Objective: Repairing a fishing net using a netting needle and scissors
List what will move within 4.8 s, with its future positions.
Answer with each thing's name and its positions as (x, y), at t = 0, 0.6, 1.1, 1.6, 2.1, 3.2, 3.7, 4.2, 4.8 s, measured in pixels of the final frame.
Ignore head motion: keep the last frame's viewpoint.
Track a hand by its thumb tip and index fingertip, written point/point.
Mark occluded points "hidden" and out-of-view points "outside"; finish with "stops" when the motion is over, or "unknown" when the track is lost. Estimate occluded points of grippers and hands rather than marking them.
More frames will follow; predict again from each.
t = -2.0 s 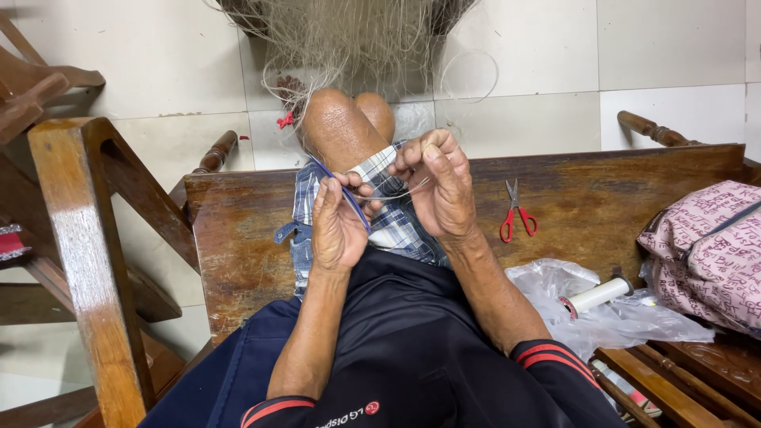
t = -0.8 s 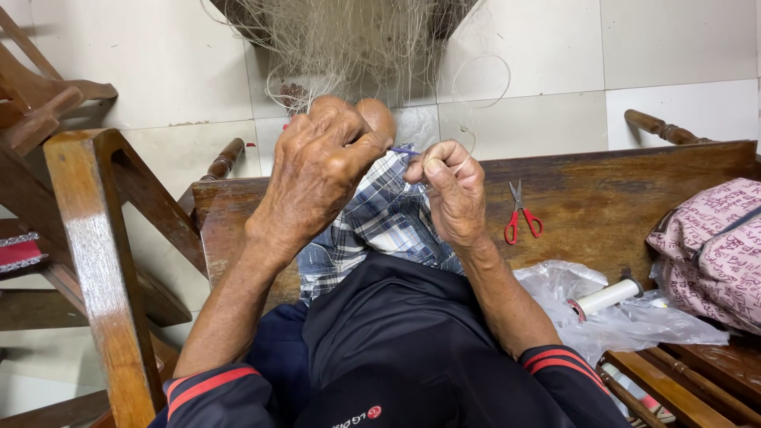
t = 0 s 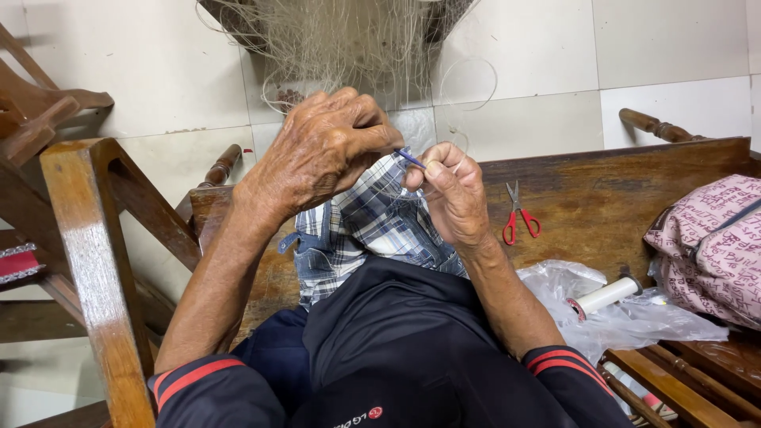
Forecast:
blue netting needle: (404, 156) (438, 168) (437, 168) (497, 264) (438, 322) (447, 247) (529, 116) (534, 57) (320, 262)
translucent nylon fishing net: (348, 45) (350, 37) (332, 31) (340, 55) (347, 61) (342, 58) (350, 56) (335, 50) (355, 60)
left hand: (385, 148)/(394, 143) (426, 179)/(421, 158) (436, 173)/(432, 159) (421, 207)/(415, 197) (441, 303)/(447, 287) (447, 248)/(448, 235) (512, 122)/(507, 131) (512, 70)/(524, 54) (336, 264)/(341, 234)
right hand: (430, 167)/(426, 170) (423, 169)/(424, 169) (423, 168)/(427, 167) (417, 175)/(417, 178) (425, 183)/(423, 186) (420, 174)/(418, 178) (425, 187)/(412, 159) (419, 179)/(415, 181) (430, 170)/(427, 172)

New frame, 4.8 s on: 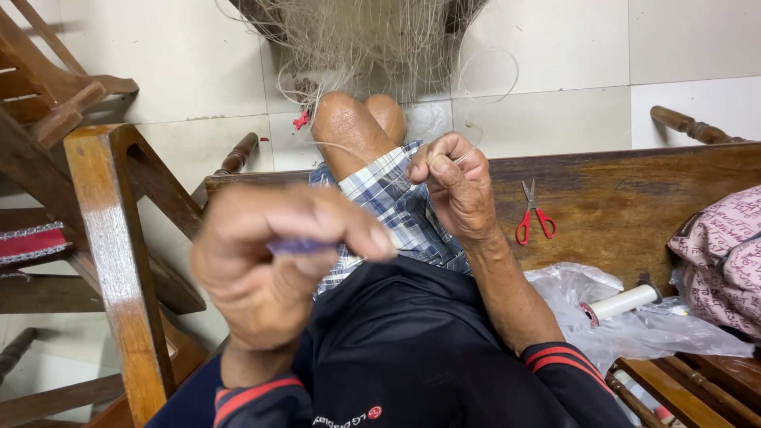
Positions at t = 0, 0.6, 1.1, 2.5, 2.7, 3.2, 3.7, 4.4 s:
blue netting needle: (302, 246) (386, 250) (361, 205) (485, 111) (623, 104) (584, 78) (550, 55) (516, 140)
translucent nylon fishing net: (363, 45) (363, 47) (366, 46) (356, 32) (344, 30) (371, 16) (532, 0) outside
left hand: (317, 249)/(326, 219) (387, 255)/(391, 248) (360, 199)/(363, 191) (445, 103)/(451, 94) (555, 46)/(575, 68) (626, 16)/(651, 34) outside/(515, 18) (512, 91)/(488, 112)
right hand: (436, 160)/(433, 163) (436, 153)/(435, 158) (432, 157)/(438, 160) (434, 162)/(441, 166) (437, 163)/(437, 171) (453, 173)/(454, 173) (514, 174)/(502, 170) (535, 176)/(517, 164)

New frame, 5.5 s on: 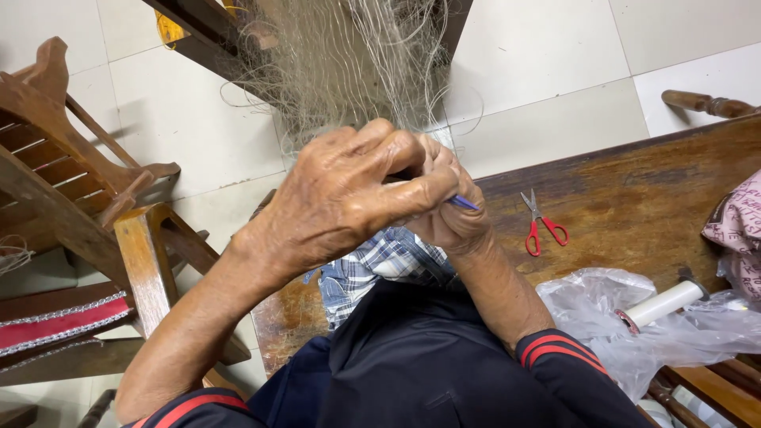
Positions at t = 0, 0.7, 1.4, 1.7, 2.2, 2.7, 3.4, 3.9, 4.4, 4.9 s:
blue netting needle: (457, 200) (363, 391) (304, 287) (349, 277) (360, 277) (314, 246) (349, 284) (349, 277) (334, 267) (269, 298)
translucent nylon fishing net: (353, 65) (334, 82) (316, 101) (316, 101) (320, 100) (323, 103) (325, 105) (321, 106) stops
left hand: (423, 180)/(451, 169) (377, 344)/(368, 344) (303, 295)/(316, 283) (345, 280)/(359, 276) (349, 263)/(364, 261) (305, 239)/(318, 237) (334, 272)/(351, 273) (335, 270)/(355, 267) (321, 267)/(342, 261) (275, 312)/(302, 297)
right hand: (440, 185)/(410, 168) (392, 200)/(398, 201) (385, 207)/(394, 208) (387, 203)/(397, 205) (399, 201)/(407, 202) (405, 208)/(410, 209) (409, 217)/(413, 217) (409, 226)/(415, 225) (414, 231)/(419, 231) (421, 228)/(423, 224)

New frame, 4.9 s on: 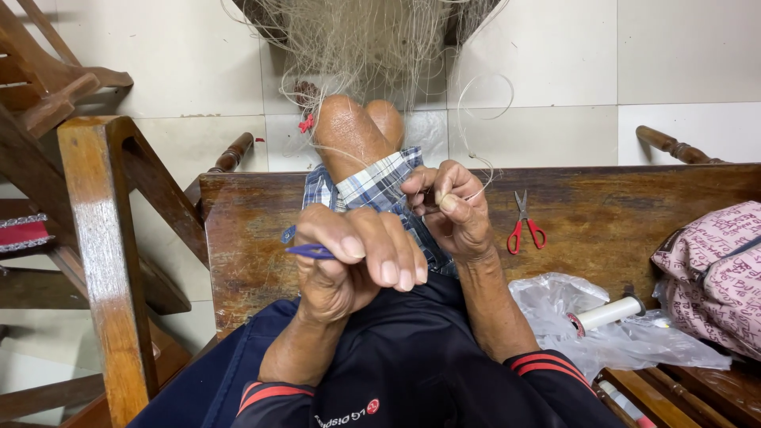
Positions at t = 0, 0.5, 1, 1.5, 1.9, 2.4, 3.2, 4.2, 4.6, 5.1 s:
blue netting needle: (314, 251) (373, 257) (385, 253) (384, 249) (379, 246) (378, 249) (377, 246) (360, 257) (362, 258) (370, 256)
left hand: (322, 268)/(352, 256) (375, 262)/(401, 264) (387, 257)/(412, 260) (387, 253)/(410, 257) (379, 251)/(402, 253) (377, 249)/(398, 252) (373, 246)/(395, 251) (354, 259)/(374, 262) (358, 259)/(376, 264) (363, 252)/(381, 257)
right hand: (445, 204)/(444, 201) (444, 197)/(444, 198) (444, 198)/(444, 197) (445, 198)/(444, 198) (444, 198)/(444, 198) (443, 196)/(443, 196) (448, 194)/(447, 193) (462, 182)/(453, 185) (459, 183)/(451, 181) (462, 178)/(455, 160)

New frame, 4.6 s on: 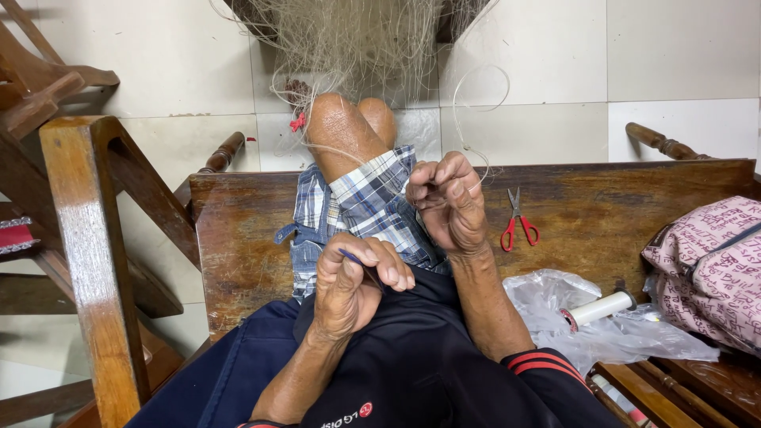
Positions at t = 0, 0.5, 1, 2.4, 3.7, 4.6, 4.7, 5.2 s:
blue netting needle: (356, 259) (363, 257) (371, 269) (290, 197) (310, 174) (304, 176) (304, 176) (323, 183)
translucent nylon fishing net: (356, 45) (354, 46) (356, 46) (353, 45) (350, 63) stops
left hand: (351, 261)/(369, 265) (356, 253)/(374, 258) (365, 266)/(383, 271) (301, 186)/(320, 190) (330, 160)/(333, 160) (324, 164)/(328, 163) (324, 165)/(328, 163) (346, 174)/(349, 172)
right hand: (451, 182)/(444, 180) (454, 177)/(447, 160) (449, 169)/(445, 152) (442, 160)/(427, 151) (414, 146)/(409, 134) (435, 158)/(430, 152) (440, 157)/(436, 150) (475, 146)/(472, 137)

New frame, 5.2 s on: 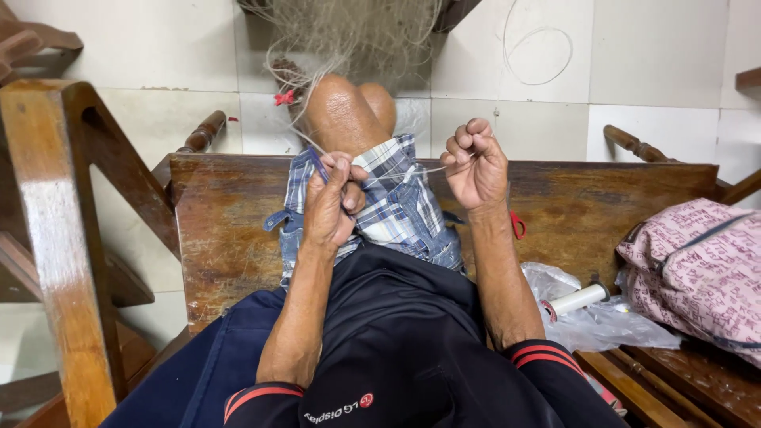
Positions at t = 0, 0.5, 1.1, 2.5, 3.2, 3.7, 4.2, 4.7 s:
blue netting needle: (320, 168) (317, 171) (320, 171) (299, 174) (297, 166) (297, 166) (297, 164) (302, 156)
left hand: (344, 160)/(347, 158) (340, 162)/(343, 160) (343, 159)/(346, 156) (319, 159)/(323, 155) (318, 153)/(322, 151) (318, 152)/(322, 150) (319, 153)/(323, 151) (325, 144)/(323, 148)
right hand: (475, 138)/(473, 128) (481, 147)/(475, 135) (494, 151)/(476, 128) (449, 137)/(446, 135) (457, 130)/(451, 135) (453, 128)/(448, 130) (448, 129)/(438, 117) (434, 123)/(431, 117)

